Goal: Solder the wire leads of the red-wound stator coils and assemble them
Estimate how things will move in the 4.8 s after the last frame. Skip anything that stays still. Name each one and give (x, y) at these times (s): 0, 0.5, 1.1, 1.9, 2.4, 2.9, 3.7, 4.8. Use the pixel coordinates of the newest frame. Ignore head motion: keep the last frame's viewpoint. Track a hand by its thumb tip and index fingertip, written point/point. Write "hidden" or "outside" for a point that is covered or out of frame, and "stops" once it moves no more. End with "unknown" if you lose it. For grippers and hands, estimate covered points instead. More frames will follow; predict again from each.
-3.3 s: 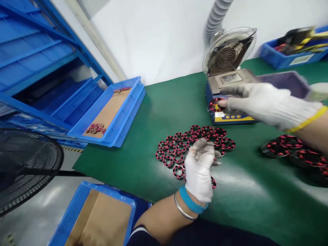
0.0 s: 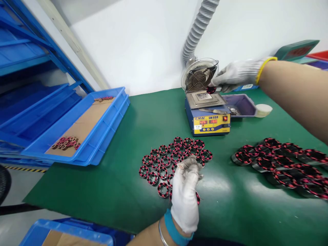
red-wound stator coil: (211, 89) (207, 87) (204, 93) (217, 125) (227, 148) (230, 150) stops
red-wound stator coil: hidden hidden hidden hidden hidden (208, 172) (212, 181) (221, 175)
left hand: (191, 165)/(194, 160) (193, 165)/(197, 161) (195, 167)/(198, 163) (194, 163)/(194, 159) (201, 176)/(198, 162) (208, 180)/(213, 176) (212, 185)/(208, 166) (198, 176)/(198, 189)
right hand: (208, 85)/(212, 88) (206, 90)/(211, 86) (202, 94)/(209, 91) unknown

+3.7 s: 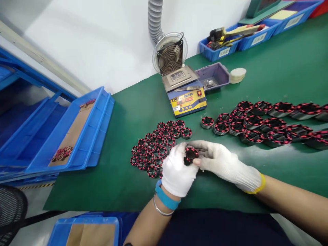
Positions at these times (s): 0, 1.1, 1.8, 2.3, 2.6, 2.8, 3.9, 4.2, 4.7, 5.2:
red-wound stator coil: (191, 154) (199, 147) (198, 148) (198, 145) (195, 97) (185, 68) (174, 78) (164, 131) (179, 108) (181, 67)
left hand: (193, 158)/(187, 142) (164, 152)/(174, 164) (187, 149)/(185, 158) (198, 158)/(193, 165) (194, 165)/(190, 177) (201, 166)/(197, 172) (169, 143)/(171, 139) (173, 138)/(166, 135) (183, 144)/(172, 138) (189, 145)/(180, 141)
right hand: (188, 157)/(181, 145) (197, 151)/(198, 139) (194, 152)/(197, 140) (194, 149)/(197, 137) (193, 101)/(197, 90) (181, 69)/(193, 62) (169, 79)/(178, 69) (164, 130)/(165, 118) (175, 110)/(173, 102) (178, 69)/(183, 62)

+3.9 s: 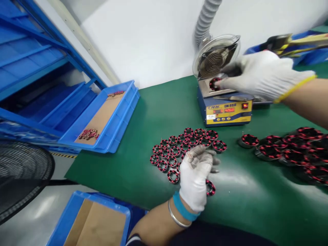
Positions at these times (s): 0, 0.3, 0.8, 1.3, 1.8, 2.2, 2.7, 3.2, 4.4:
red-wound stator coil: (216, 83) (199, 138) (218, 118) (225, 73) (225, 72) (227, 69) (241, 104) (264, 160) (264, 160)
red-wound stator coil: (209, 187) (209, 187) (209, 187) (209, 187) (209, 187) (209, 187) (209, 187) (208, 189) (238, 169)
left hand: (212, 154)/(204, 149) (211, 149)/(198, 143) (226, 159)/(207, 148) (236, 163)/(217, 154) (239, 161)/(218, 154) (240, 165)/(219, 155) (199, 150)/(194, 143) (214, 195)/(214, 195) (243, 174)/(229, 176)
right hand: (213, 84)/(225, 75) (197, 138)/(196, 125) (214, 119)/(210, 109) (223, 74)/(229, 67) (222, 73)/(228, 68) (225, 70)/(231, 63) unknown

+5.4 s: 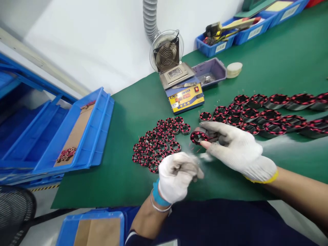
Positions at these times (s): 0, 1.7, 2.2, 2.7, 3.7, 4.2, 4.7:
red-wound stator coil: (199, 137) (171, 75) (167, 131) (170, 104) (174, 65) hidden hidden
left hand: (196, 159)/(196, 167) (174, 139)/(175, 137) (174, 135)/(166, 130) (183, 139)/(177, 134) (186, 139)/(182, 136) (189, 143)/(177, 132) (189, 144)/(183, 132)
right hand: (199, 139)/(197, 125) (172, 74)/(174, 61) (167, 133)/(172, 132) unknown

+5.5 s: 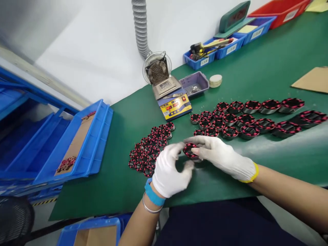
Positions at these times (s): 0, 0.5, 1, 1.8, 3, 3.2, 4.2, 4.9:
red-wound stator coil: (191, 150) (184, 154) (188, 145) (183, 138) (183, 138) (184, 137) (186, 140) (187, 142)
left hand: (189, 161)/(184, 145) (189, 156)/(178, 137) (171, 162)/(176, 165) (188, 152)/(184, 141) (193, 156)/(191, 152) (194, 151)/(187, 148) (201, 153)/(194, 155) (182, 160)/(184, 171)
right hand: (185, 151)/(181, 142) (185, 155)/(182, 143) (187, 148)/(188, 137) (183, 138)/(182, 133) (184, 138)/(184, 141) (186, 137)/(185, 139) (185, 141)/(190, 139) (183, 146)/(192, 136)

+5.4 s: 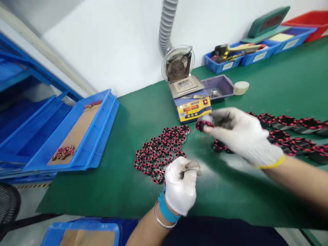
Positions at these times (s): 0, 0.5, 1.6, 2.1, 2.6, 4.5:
red-wound stator coil: (204, 124) (186, 70) hidden (181, 143) (185, 82) hidden
left hand: (193, 165)/(198, 174) (210, 164)/(206, 175) (190, 148)/(179, 142) (187, 148)/(176, 139) (193, 153)/(184, 145) (174, 148)/(172, 143)
right hand: (200, 125)/(205, 116) (184, 77)/(189, 67) unknown

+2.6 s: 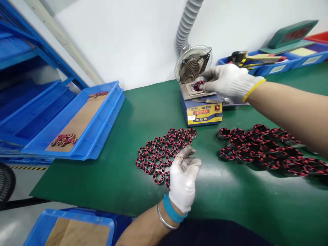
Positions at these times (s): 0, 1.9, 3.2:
left hand: (203, 160)/(192, 150) (184, 152)/(180, 146) (210, 171)/(198, 148)

